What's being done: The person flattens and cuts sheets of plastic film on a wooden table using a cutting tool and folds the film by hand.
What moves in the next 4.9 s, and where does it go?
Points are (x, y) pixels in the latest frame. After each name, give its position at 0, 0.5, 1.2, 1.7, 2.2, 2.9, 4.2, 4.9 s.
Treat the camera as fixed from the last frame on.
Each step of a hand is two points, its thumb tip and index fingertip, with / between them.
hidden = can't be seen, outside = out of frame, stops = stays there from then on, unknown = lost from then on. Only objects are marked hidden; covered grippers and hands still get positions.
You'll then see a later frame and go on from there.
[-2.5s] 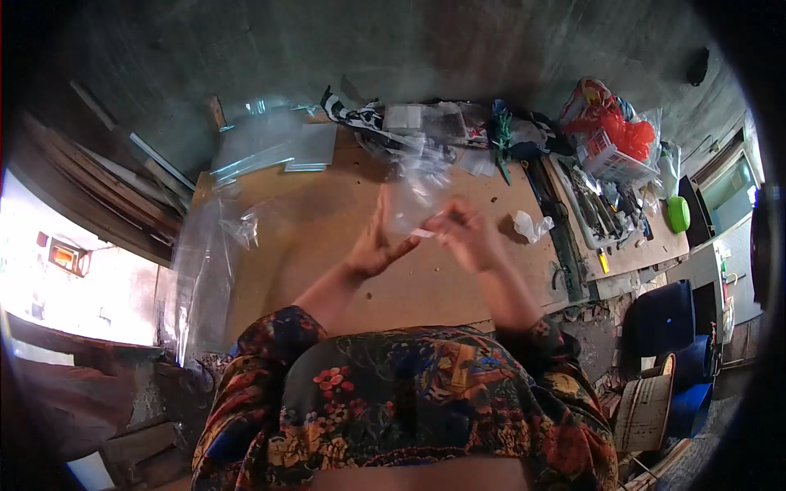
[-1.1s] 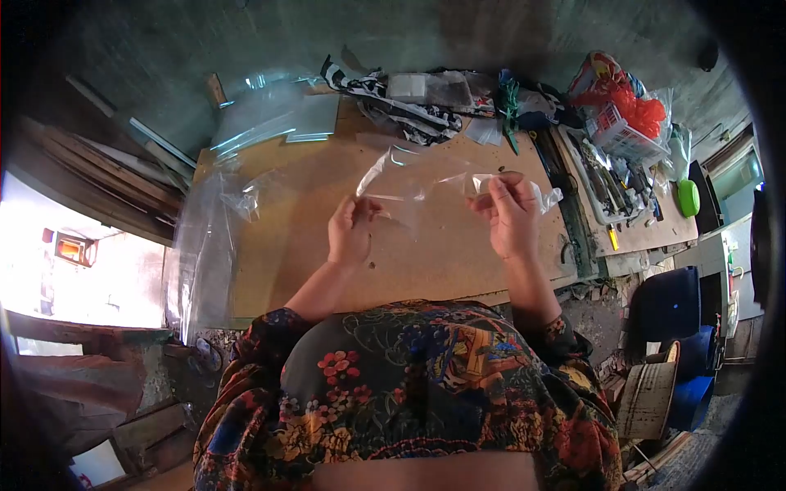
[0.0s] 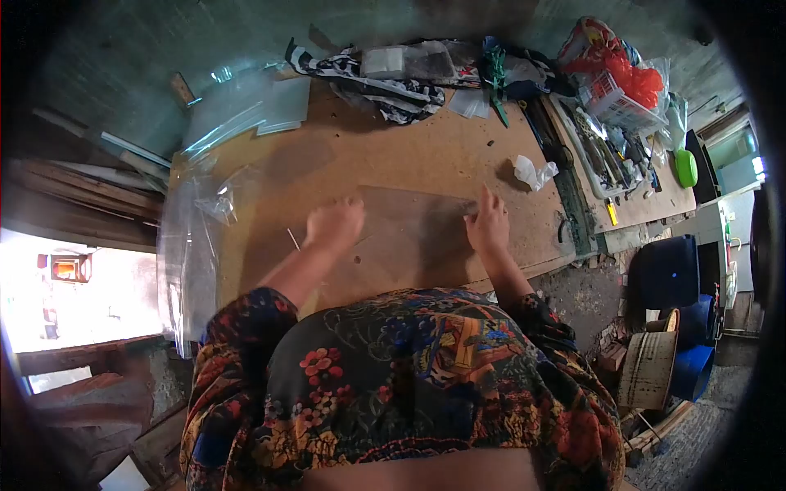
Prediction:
large clear plastic sheet: (393, 231) (383, 230) (390, 206) (374, 206) stops
small clear plastic piece: hidden hidden hidden (465, 106) (473, 106) (452, 234) (436, 224) (436, 226)
left hand: (358, 223)/(349, 216) (356, 249)/(359, 214) (351, 233)/(336, 203) (350, 236)/(336, 202) (350, 234)/(337, 202) (455, 215)/(459, 213) (432, 211)/(430, 183) (434, 209)/(431, 182)
right hand: (472, 210)/(482, 196) (456, 189)/(456, 187) (440, 183)/(450, 159) (460, 120)/(456, 115) (485, 108)/(485, 108) (476, 206)/(475, 205) (455, 225)/(457, 206) (456, 226)/(457, 207)

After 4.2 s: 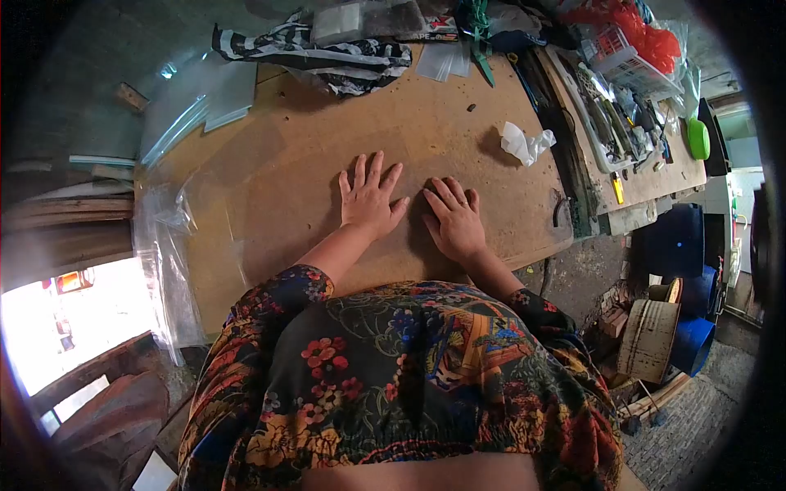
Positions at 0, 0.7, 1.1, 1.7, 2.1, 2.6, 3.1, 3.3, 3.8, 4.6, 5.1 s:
curved black cutting tool: (556, 211) (556, 211) (558, 211) (457, 189) (425, 187) (428, 184) (490, 190) (511, 193) (557, 201) stops
left hand: (401, 198)/(397, 165) (403, 195)/(398, 163) (405, 196)/(399, 163) (406, 197)/(398, 164) (403, 199)/(398, 162) (401, 201)/(398, 164) (405, 198)/(401, 162) (410, 206)/(408, 179) (430, 80)/(432, 69) (437, 71)/(427, 71) (440, 62)/(434, 64)
right hand: (429, 215)/(430, 191) (429, 216)/(430, 192) (553, 211)/(566, 211) (467, 201)/(469, 197) (438, 195)/(439, 192) (438, 192)/(440, 187) (566, 214)/(570, 208) (567, 215)/(571, 211) (547, 214)/(547, 205) stops

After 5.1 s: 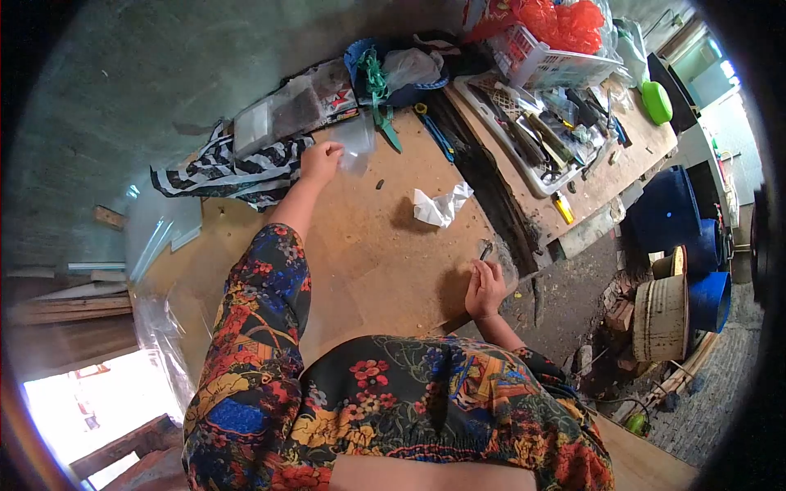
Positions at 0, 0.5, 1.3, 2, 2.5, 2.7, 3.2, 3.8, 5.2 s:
large clear plastic sheet: (329, 304) (329, 304) (329, 304) (329, 304) (329, 304) (329, 304) (302, 288) (313, 307) (279, 326)
curved black cutting tool: (485, 252) (486, 253) (348, 156) (344, 141) (349, 147) (365, 206) (296, 325) (258, 337) (217, 343)
stack of small plastic pieces: (352, 147) (354, 151) (341, 164) (337, 169) (342, 162) stops
small clear plastic piece: hidden hidden (336, 173) (293, 203) (237, 336) (218, 353) (215, 364) stops
left hand: (343, 147)/(340, 149) (334, 135)/(331, 143) (349, 172)/(346, 174) (292, 192)/(294, 196) (235, 331)/(236, 329) (217, 341)/(213, 333) (221, 352)/(216, 335) (215, 351)/(210, 335) (218, 354)/(207, 334)
right hand: (476, 269)/(476, 260) (478, 268)/(477, 260) (345, 181)/(345, 166) (343, 159)/(342, 149) (353, 168)/(352, 156) (370, 231)/(367, 215) (306, 344)/(301, 336) (269, 354)/(265, 348) (224, 345)/(218, 340)

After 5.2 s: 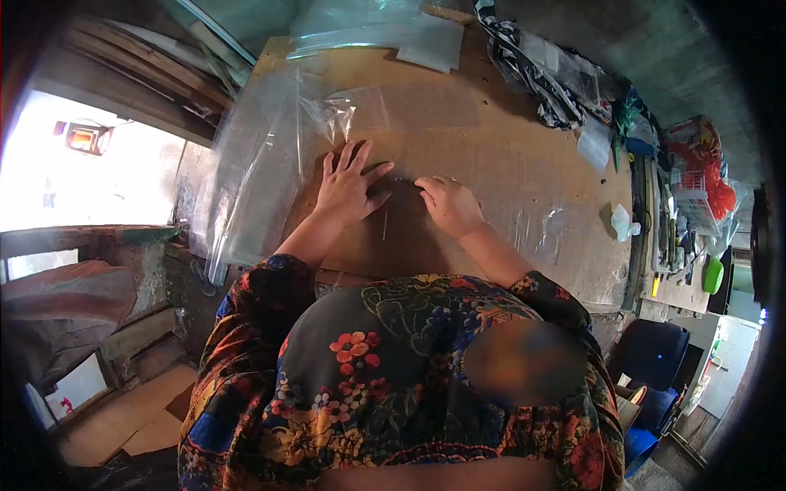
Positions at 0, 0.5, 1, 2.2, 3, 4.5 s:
large clear plastic sheet: (430, 218) (430, 218) (430, 218) (457, 240) (279, 159) hidden
large clear plastic sheet: (388, 108) (388, 108) (388, 108) (388, 108) (375, 121) (571, 197)
curved black cutting tool: (415, 183) (506, 179) (624, 293) hidden hidden (623, 284)
left hand: (385, 194)/(388, 164) (385, 192)/(390, 163) (397, 212)/(406, 184) (413, 320)/(408, 304) (256, 197)/(256, 186) (583, 188)/(578, 167)
right hand: (424, 191)/(420, 181) (506, 199)/(514, 185) (615, 295)/(621, 296) (543, 242)/(540, 237) (346, 94)/(343, 81) (584, 203)/(606, 186)

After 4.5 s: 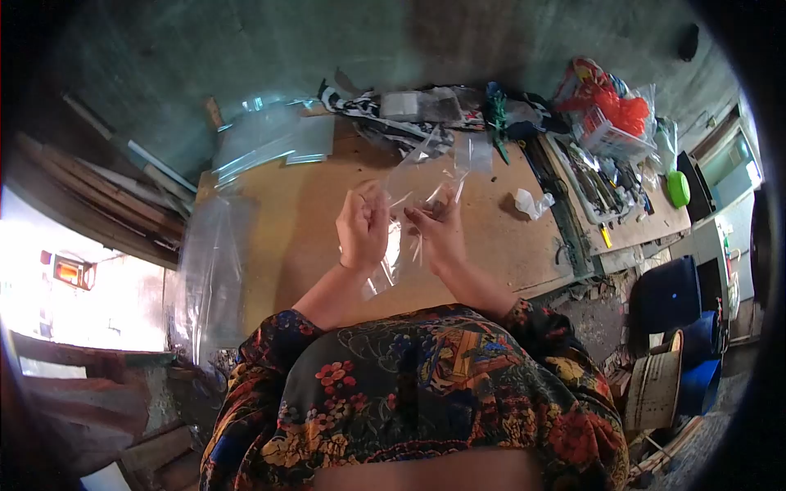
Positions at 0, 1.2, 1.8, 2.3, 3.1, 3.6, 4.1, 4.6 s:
large clear plastic sheet: (411, 209) (425, 226) (408, 235) (403, 243) (391, 233) stops
small clear plastic piece: hidden hidden hidden hidden (471, 170) (459, 185) (449, 239) (450, 245)
left hand: (386, 198)/(378, 185) (383, 228)/(377, 231) (378, 234)/(351, 215) (359, 242)/(345, 217) (396, 252)/(387, 222) (394, 252)/(385, 222) (445, 224)/(441, 219) (448, 229)/(450, 212)
right hand: (410, 208)/(437, 183) (478, 221)/(474, 226) (459, 219)/(461, 204) (445, 238)/(454, 213) (466, 180)/(463, 177) (471, 181)/(466, 179) (474, 219)/(473, 208) (468, 245)/(469, 228)

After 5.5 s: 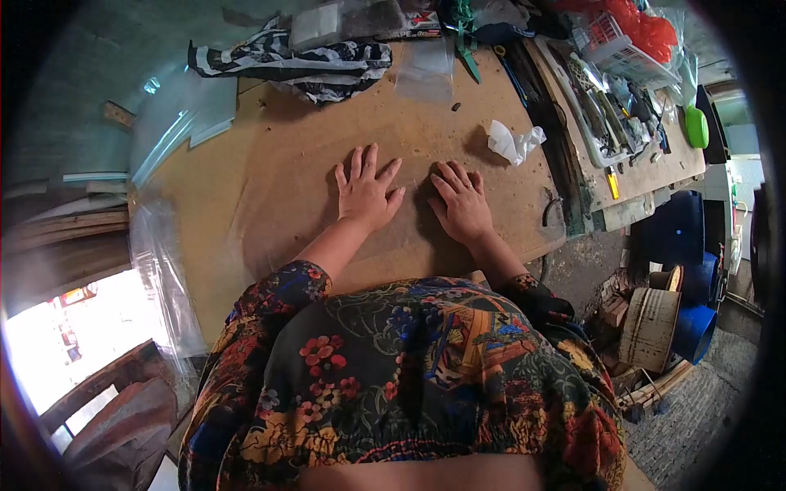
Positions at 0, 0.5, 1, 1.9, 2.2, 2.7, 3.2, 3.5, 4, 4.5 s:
curved black cutting tool: (547, 211) (547, 211) (552, 206) (423, 179) (421, 180) (486, 165) (553, 220) (556, 200) stops
small clear plastic piece: (424, 87) (424, 87) (424, 87) (424, 87) (424, 87) (424, 87) (424, 87) (424, 87) (428, 87) (360, 93)
left hand: (397, 189)/(396, 159) (397, 191)/(396, 158) (397, 190)/(394, 157) (398, 194)/(394, 158) (397, 194)/(394, 159) (399, 192)/(394, 159) (404, 208)/(405, 178) (417, 162)/(419, 137) (430, 102)/(428, 98) (373, 70)/(367, 64)

